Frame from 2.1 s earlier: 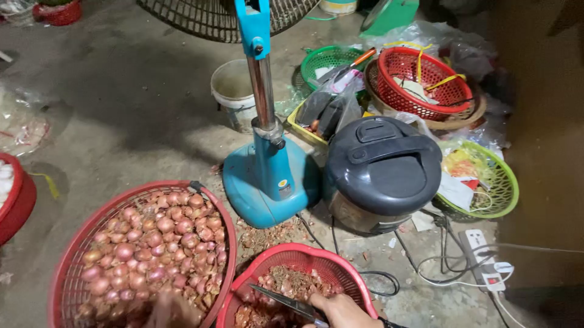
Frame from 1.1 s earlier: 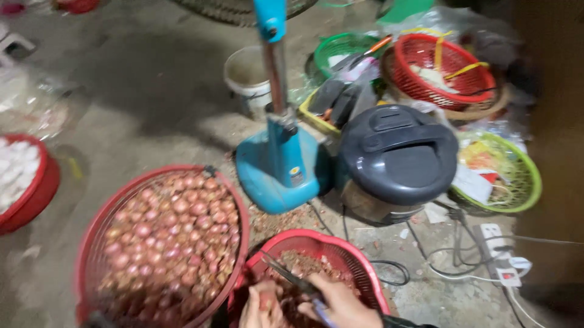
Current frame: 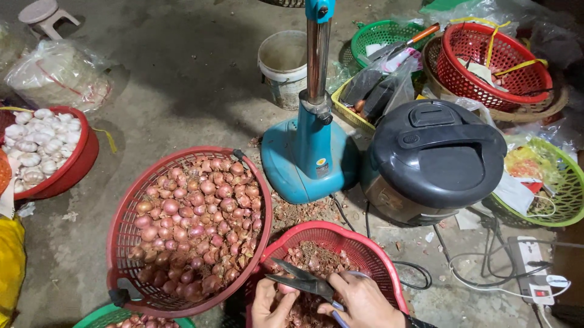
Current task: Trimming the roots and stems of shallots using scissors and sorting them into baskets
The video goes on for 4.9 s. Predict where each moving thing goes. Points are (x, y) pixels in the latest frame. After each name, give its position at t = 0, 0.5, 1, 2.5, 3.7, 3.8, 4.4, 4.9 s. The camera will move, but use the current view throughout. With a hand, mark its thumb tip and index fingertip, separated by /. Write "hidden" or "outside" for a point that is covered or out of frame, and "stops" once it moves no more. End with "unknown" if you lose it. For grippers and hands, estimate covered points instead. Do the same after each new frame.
scissors with purple handles: (319, 288) (318, 290) (336, 278) (313, 289) (318, 290) (317, 290) (329, 285) (327, 274)
purple-red shallot: hidden hidden hidden (271, 281) (282, 284) (282, 285) (278, 298) (316, 299)
left hand: (294, 295)/(284, 279) (280, 293)/(283, 281) (208, 295)/(205, 290) (269, 292)/(267, 272) (268, 288)/(282, 276) (269, 288)/(283, 278) (272, 292)/(291, 295) (301, 307)/(288, 269)
right hand: (317, 310)/(335, 291) (319, 316)/(332, 288) (332, 298)/(347, 287) (312, 314)/(320, 274) (318, 316)/(329, 286) (316, 316)/(329, 286) (320, 304)/(335, 291) (312, 285)/(314, 279)

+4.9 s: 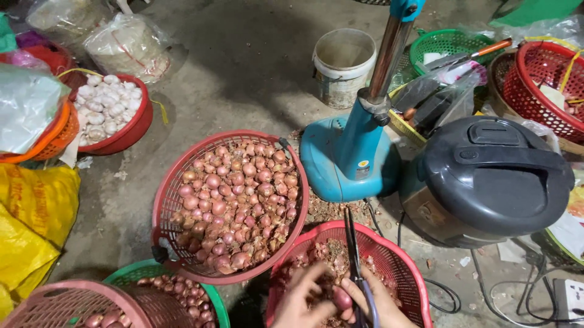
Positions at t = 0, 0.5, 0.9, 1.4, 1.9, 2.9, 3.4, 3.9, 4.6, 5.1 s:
scissors with purple handles: (357, 276) (363, 276) (376, 274) (345, 278) (348, 288) (346, 283) (341, 286) (360, 279) (353, 284) (341, 288)
round pink shallot: hidden hidden hidden (303, 261) (305, 277) (308, 279) (307, 285) hidden hidden hidden
pink shallot: hidden hidden hidden hidden hidden hidden hidden hidden (252, 245) (284, 271)
left hand: (329, 302)/(320, 262) (204, 236)/(211, 236) (235, 207)/(226, 201) (309, 272)/(310, 255) (313, 289)/(307, 276) (294, 274)/(309, 274) (295, 275)/(307, 274) (216, 225)/(222, 224) (248, 228)/(258, 242) (269, 252)/(288, 260)
right hand: (340, 283)/(342, 278) (351, 282)/(348, 276) (361, 284)/(365, 274) (340, 302)/(350, 273) (335, 304)/(355, 294) (339, 301)/(354, 287) (337, 309)/(354, 290) (352, 295)/(367, 287) (344, 300)/(361, 295) (339, 308)/(349, 287)

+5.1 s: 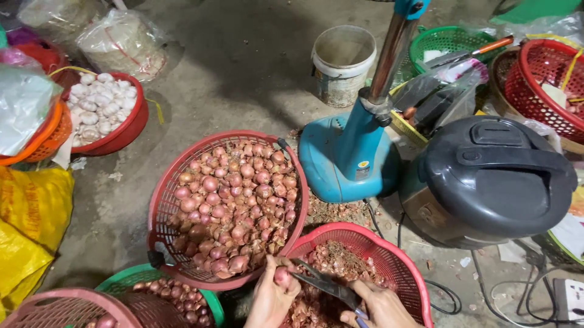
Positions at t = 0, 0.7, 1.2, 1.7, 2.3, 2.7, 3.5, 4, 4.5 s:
scissors with purple handles: (341, 292) (341, 291) (345, 290) (349, 289) (348, 288) (341, 287) (358, 282) (343, 291) (340, 292)
pink shallot: (283, 276) (312, 287) (304, 273) (311, 278) (302, 274) (301, 273) hidden hidden hidden
pink shallot with dry skin: hidden hidden hidden hidden hidden hidden (245, 227) (293, 266) (309, 285)
left hand: (268, 257)/(287, 265) (306, 288)/(314, 280) (301, 284)/(299, 266) (304, 288)/(303, 267) (305, 288)/(298, 261) (306, 282)/(294, 255) (253, 230)/(254, 221) (284, 270)/(290, 253) (314, 295)/(320, 287)
right hand: (340, 314)/(350, 292) (338, 314)/(355, 294) (342, 314)/(358, 289) (341, 308)/(360, 295) (341, 307)/(357, 294) (339, 311)/(357, 292) (351, 303)/(365, 287) (342, 316)/(352, 284) (335, 318)/(352, 295)

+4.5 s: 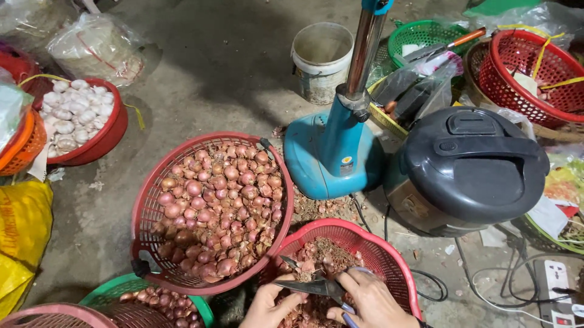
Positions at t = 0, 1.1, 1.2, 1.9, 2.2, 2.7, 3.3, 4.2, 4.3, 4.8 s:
scissors with purple handles: (328, 288) (331, 286) (331, 286) (331, 285) (343, 283) (329, 288) (356, 277) (375, 272) (378, 271) (346, 283)
pink shallot with dry skin: (297, 283) (292, 279) (293, 279) (297, 284) (291, 276) (296, 282) (286, 293) hidden hidden hidden
glossy pink shallot: hidden hidden hidden hidden hidden hidden hidden outside outside (216, 290)
left hand: (303, 292)/(309, 284) (301, 289)/(294, 266) (301, 289)/(294, 269) (290, 284)/(298, 272) (286, 283)/(289, 261) (292, 282)/(301, 274) (289, 284)/(293, 289) outside outside (204, 296)/(227, 285)
right hand: (325, 313)/(341, 290) (327, 309)/(344, 287) (327, 308)/(346, 289) (331, 308)/(349, 292) (337, 305)/(352, 290) (328, 314)/(342, 287) (346, 295)/(362, 285) (366, 288)/(375, 273) (368, 290)/(377, 270) (331, 299)/(347, 295)

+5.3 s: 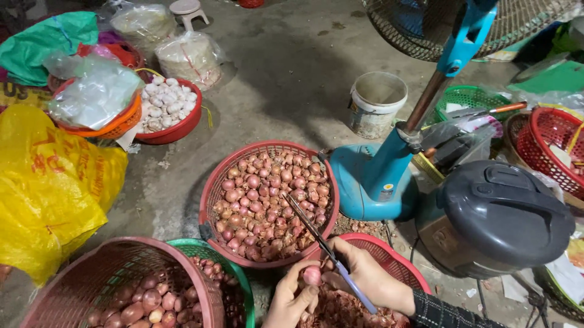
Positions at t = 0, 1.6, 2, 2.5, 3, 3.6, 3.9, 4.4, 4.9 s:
scissors with purple handles: (330, 253) (373, 289) (352, 279) (365, 278) (358, 275) (357, 278) (361, 278) (379, 278) (359, 279)
large reddish shallot: hidden (296, 233) (320, 268) (325, 271) (326, 265) (328, 273) (328, 274) (318, 272) (326, 262)
left hand: (317, 283)/(319, 265) (299, 240)/(296, 224) (327, 283)/(331, 265) (331, 281)/(329, 265) (325, 277)/(322, 257) (326, 276)/(323, 263) (325, 277)/(322, 267) (317, 277)/(315, 260) (329, 277)/(322, 259)
right hand: (327, 276)/(330, 265) (363, 302)/(370, 291) (351, 300)/(358, 275) (359, 293)/(376, 289) (353, 298)/(362, 261) (353, 297)/(366, 278) (358, 295)/(363, 266) (374, 293)/(389, 288) (354, 299)/(366, 275)

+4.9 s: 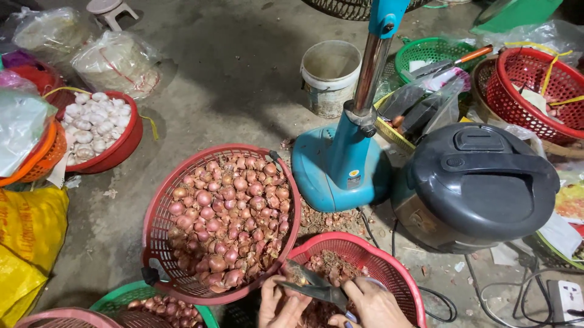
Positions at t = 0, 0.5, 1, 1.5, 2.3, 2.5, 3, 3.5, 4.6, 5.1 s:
scissors with purple handles: (332, 294) (339, 295) (337, 295) (333, 296) (353, 289) (360, 291) (338, 290) (338, 299) (394, 292) (384, 297)
shallot with long roots: hidden hidden hidden hidden hidden hidden (265, 249) (304, 291) hidden hidden
left hand: (297, 301)/(287, 280) (292, 295)/(280, 268) (303, 302)/(284, 275) (301, 299)/(282, 275) (202, 211)/(198, 199) (217, 202)/(205, 185) (270, 253)/(266, 236) (308, 308)/(304, 286) outside outside
right hand: (328, 322)/(340, 286) (336, 321)/(354, 298) (333, 315)/(347, 302) (330, 318)/(343, 297) (346, 308)/(362, 297) (351, 303)/(363, 295) (337, 316)/(345, 282) (333, 325)/(351, 300) (378, 297)/(393, 292) (372, 308)/(383, 300)

